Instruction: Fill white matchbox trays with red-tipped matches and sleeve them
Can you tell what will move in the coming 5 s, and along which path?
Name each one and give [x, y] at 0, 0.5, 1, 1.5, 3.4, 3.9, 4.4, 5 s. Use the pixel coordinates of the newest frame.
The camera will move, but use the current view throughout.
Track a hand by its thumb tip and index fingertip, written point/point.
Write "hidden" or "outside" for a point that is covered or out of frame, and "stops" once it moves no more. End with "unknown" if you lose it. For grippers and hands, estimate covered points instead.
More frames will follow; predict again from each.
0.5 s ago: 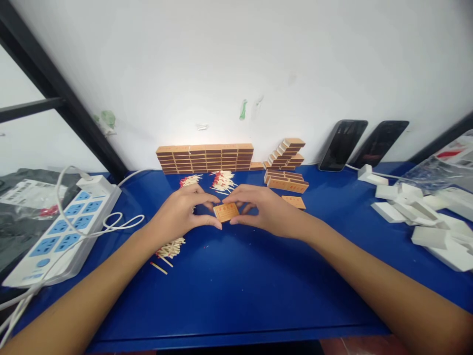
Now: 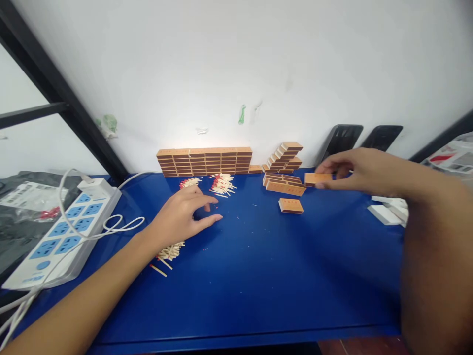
orange matchbox: [318, 179] [323, 197] stops
white matchbox tray: hidden hidden hidden hidden hidden hidden [365, 210] [297, 220]
left hand: [220, 217]/[220, 204] [217, 212]/[218, 205] [217, 213]/[218, 205] [216, 214]/[216, 207] [209, 203]/[204, 203] stops
right hand: [314, 185]/[320, 180] [309, 188]/[309, 177] [296, 190]/[293, 177] [287, 177]/[290, 170] [375, 198]/[388, 196] [370, 205]/[380, 199] [358, 208]/[368, 205] [326, 211]/[328, 212]

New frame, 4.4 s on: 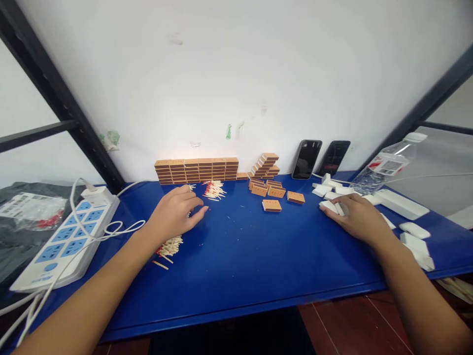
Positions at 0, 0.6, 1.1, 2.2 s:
white matchbox tray: hidden [318, 240] [291, 245] [217, 229]
white matchbox tray: hidden [308, 255] [290, 262] [244, 253]
white matchbox tray: [329, 207] [276, 216] [276, 216] hidden
left hand: [207, 207]/[202, 207] [206, 207]/[201, 208] [207, 208]/[203, 209] [213, 232]/[208, 219]
right hand: [323, 206]/[331, 203] [295, 207]/[297, 208] [271, 248]/[274, 228] [218, 211]/[218, 205]

